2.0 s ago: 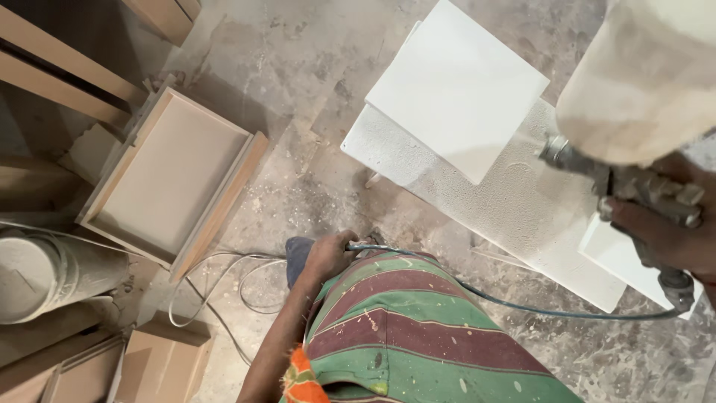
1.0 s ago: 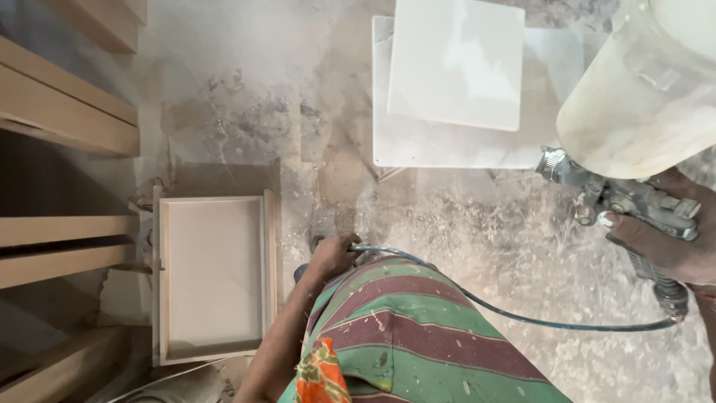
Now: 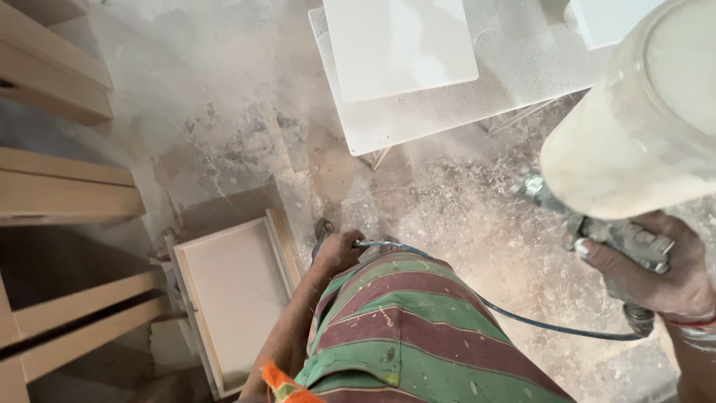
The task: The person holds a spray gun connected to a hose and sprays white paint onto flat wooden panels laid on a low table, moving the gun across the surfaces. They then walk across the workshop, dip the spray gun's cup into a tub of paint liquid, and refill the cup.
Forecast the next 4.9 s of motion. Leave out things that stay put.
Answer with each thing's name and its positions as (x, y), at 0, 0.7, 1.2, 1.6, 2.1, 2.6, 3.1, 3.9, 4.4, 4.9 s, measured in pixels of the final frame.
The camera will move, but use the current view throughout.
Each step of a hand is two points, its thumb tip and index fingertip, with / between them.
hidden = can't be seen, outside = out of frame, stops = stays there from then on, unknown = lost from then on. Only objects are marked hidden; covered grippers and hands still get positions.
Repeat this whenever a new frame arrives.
spray gun with white cup: (610, 201) (611, 267) (546, 181) (599, 123) (501, 71) (482, 39) (583, 50) (567, 271) outside outside
blue air hose: (498, 310) (451, 344) (436, 317) (438, 303) (425, 284) (423, 276) (438, 284) (438, 347) (491, 353) (556, 328)
left hand: (366, 246)/(363, 240) (337, 246)/(335, 239) (325, 241)/(322, 237) (319, 241)/(316, 235) (311, 237)/(316, 228) (311, 234)/(314, 226) (314, 235)/(317, 229) (342, 241)/(335, 242) (385, 250)/(379, 245) (432, 244)/(423, 239)
right hand: (610, 251)/(621, 225) (576, 306)/(595, 295) (527, 234)/(541, 219) (561, 171)/(584, 127) (488, 124)/(491, 113) (462, 91)/(480, 33) (562, 86)/(578, 36) (540, 316)/(571, 290) (703, 308)/outside outside

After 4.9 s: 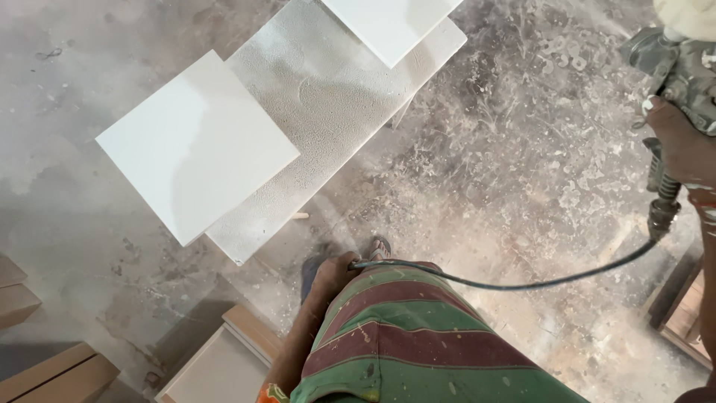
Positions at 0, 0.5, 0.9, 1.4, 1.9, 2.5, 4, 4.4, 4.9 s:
spray gun with white cup: (682, 67) (613, 77) (566, 41) outside outside outside (676, 74) (584, 95) (675, 28)
blue air hose: (503, 288) (501, 280) (496, 267) (489, 246) (504, 199) (487, 172) (444, 229) (412, 261) (464, 230)
left hand: (365, 268)/(357, 265) (366, 246)/(357, 248) (360, 244)/(354, 244) (357, 239)/(351, 241) (374, 220)/(369, 220) (380, 217)/(377, 218) (398, 248)/(393, 248) (406, 277)/(403, 285) (448, 259)/(447, 267)
right hand: (635, 105)/(634, 94) (602, 129)/(610, 105) (563, 88)/(569, 40) (574, 19)/outside outside outside (681, 107)/(691, 82) (576, 153)/(588, 128) (651, 80)/(663, 54)

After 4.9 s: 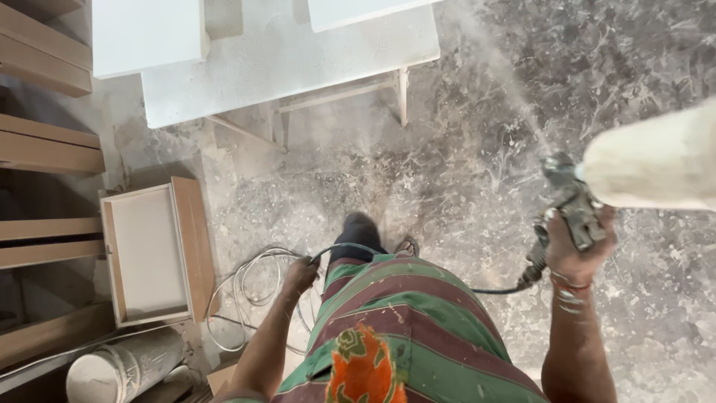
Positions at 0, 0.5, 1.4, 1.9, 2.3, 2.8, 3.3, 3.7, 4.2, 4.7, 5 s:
spray gun with white cup: (610, 174) (698, 148) outside outside outside outside outside outside outside outside outside
blue air hose: (358, 246) (434, 202) (545, 152) (566, 94) (571, 64) outside outside outside outside outside outside
left hand: (321, 257)/(321, 263) (403, 210)/(399, 221) (527, 181)/(522, 190) (561, 127)/(557, 135) (573, 88)/(567, 99) (622, 3)/(623, 13) outside outside outside outside outside
right hand: (559, 213)/(581, 193) (649, 200)/(671, 173) outside outside outside outside outside outside outside outside outside

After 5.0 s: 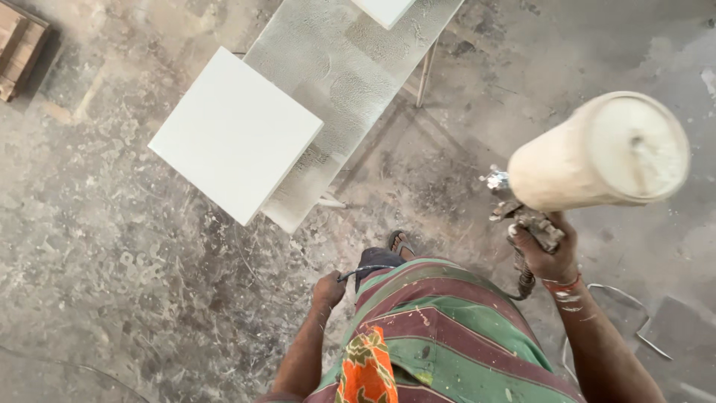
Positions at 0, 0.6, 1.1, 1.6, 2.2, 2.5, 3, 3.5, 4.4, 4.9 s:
spray gun with white cup: (554, 177) (679, 80) (685, 38) (667, 41) outside outside outside outside outside outside
blue air hose: (375, 266) (414, 247) (446, 239) (465, 223) (468, 181) (467, 180) (478, 168) (480, 176) (479, 165) (481, 158)
left hand: (350, 272)/(342, 278) (384, 259)/(377, 267) (428, 249)/(419, 259) (444, 237)/(436, 245) (446, 202)/(440, 210) (438, 212)/(435, 224) (449, 192)/(446, 203) (452, 207)/(450, 218) (450, 197)/(450, 209) (441, 217)/(440, 230)
right hand: (512, 228)/(524, 204) (623, 130)/(641, 104) (644, 104)/(653, 77) (641, 106)/(650, 86) outside outside outside outside outside outside

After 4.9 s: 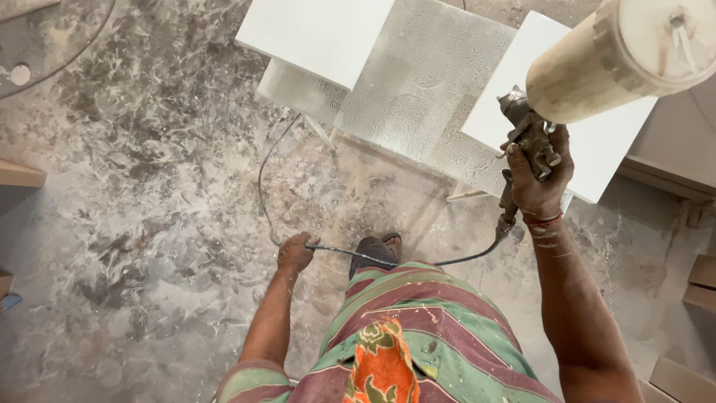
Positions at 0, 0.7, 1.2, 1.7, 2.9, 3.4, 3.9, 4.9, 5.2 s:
spray gun with white cup: (565, 90) (473, 231) (374, 195) (235, 137) outside outside outside outside outside
blue air hose: (386, 263) (353, 271) (306, 273) (205, 267) (67, 31) outside outside outside outside
left hand: (321, 236)/(311, 239) (328, 258)/(323, 252) (282, 251)/(278, 246) (151, 249)/(154, 239) (108, 109)/(113, 113) outside outside outside outside
right hand: (517, 147)/(540, 113) (456, 278)/(452, 263) (377, 246)/(378, 239) (244, 192)/(245, 183) outside outside outside outside outside

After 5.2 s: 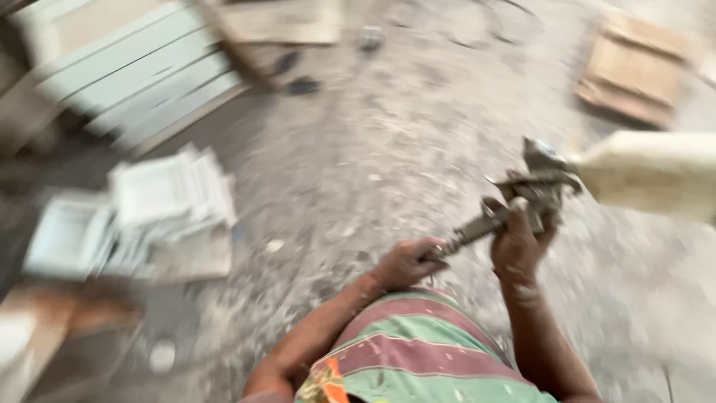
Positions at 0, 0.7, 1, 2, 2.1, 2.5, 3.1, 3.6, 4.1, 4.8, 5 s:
spray gun with white cup: (582, 179) outside outside outside outside outside outside outside outside outside outside
blue air hose: (425, 257) (543, 167) (532, 153) outside outside outside outside outside outside outside outside
left hand: (445, 269)/(446, 245) (538, 198)/(550, 192) (510, 123)/(517, 123) outside/(705, 144) outside/(713, 135) outside outside outside outside outside outside
right hand: (516, 200)/(534, 177) (705, 173)/outside outside outside outside unknown

